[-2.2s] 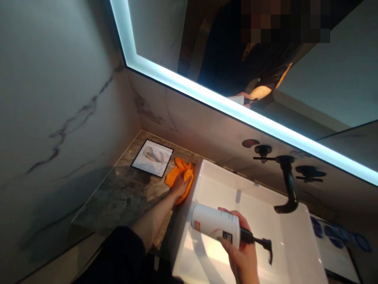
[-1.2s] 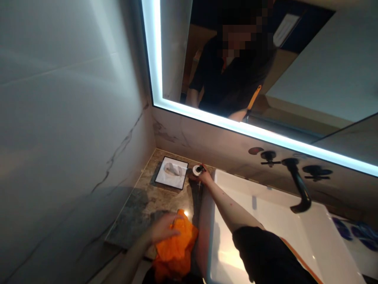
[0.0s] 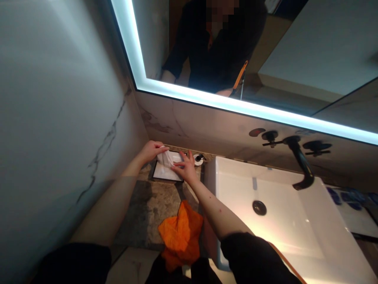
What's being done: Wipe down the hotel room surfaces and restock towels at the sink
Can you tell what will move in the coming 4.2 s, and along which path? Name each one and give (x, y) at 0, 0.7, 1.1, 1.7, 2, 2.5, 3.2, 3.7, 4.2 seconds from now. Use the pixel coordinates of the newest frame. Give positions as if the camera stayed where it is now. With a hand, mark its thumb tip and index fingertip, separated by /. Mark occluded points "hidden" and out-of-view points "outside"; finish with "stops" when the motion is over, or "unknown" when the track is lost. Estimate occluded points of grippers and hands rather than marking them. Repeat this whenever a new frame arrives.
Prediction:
orange cleaning cloth: (181, 234) (181, 234) (181, 234) (181, 234) (181, 234) (181, 234) (182, 231) (182, 227) (232, 272)
white tissue sheet: (168, 159) (168, 158) (167, 158) (169, 161) (170, 163) (175, 163) stops
left hand: (170, 149)/(164, 154) (164, 152)/(162, 153) (163, 151)/(161, 152) (172, 179)/(177, 168) (175, 172)/(179, 169) (177, 166)/(177, 166) (176, 160)/(177, 155) (193, 189)/(189, 179) (237, 218)/(222, 200)
right hand: (170, 169)/(172, 164) (174, 167)/(175, 164) (171, 169)/(173, 165) (171, 170)/(172, 170) (172, 170)/(171, 170) (187, 180)/(184, 181) (164, 260)/(162, 235) (175, 252)/(172, 234) (225, 275)/(220, 274)

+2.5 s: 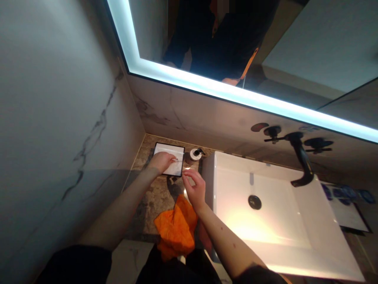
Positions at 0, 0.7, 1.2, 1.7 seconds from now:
orange cleaning cloth: (176, 228) (178, 225) (178, 221) (225, 263)
left hand: (174, 161)/(175, 161) (173, 155)/(175, 149) (190, 185)/(186, 175) (234, 213)/(219, 195)
right hand: (184, 176)/(182, 176) (160, 252)/(157, 229) (171, 245)/(168, 228) (219, 265)/(215, 265)

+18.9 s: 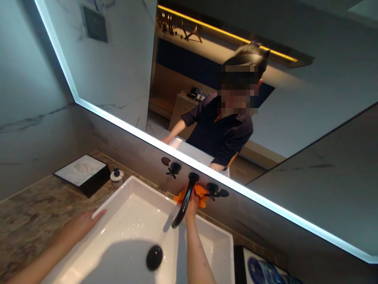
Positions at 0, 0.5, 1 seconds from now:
orange cleaning cloth: (192, 196) (171, 184) (172, 188)
right hand: (190, 192)/(191, 186) (174, 180)/(177, 169) (178, 186)/(178, 184)

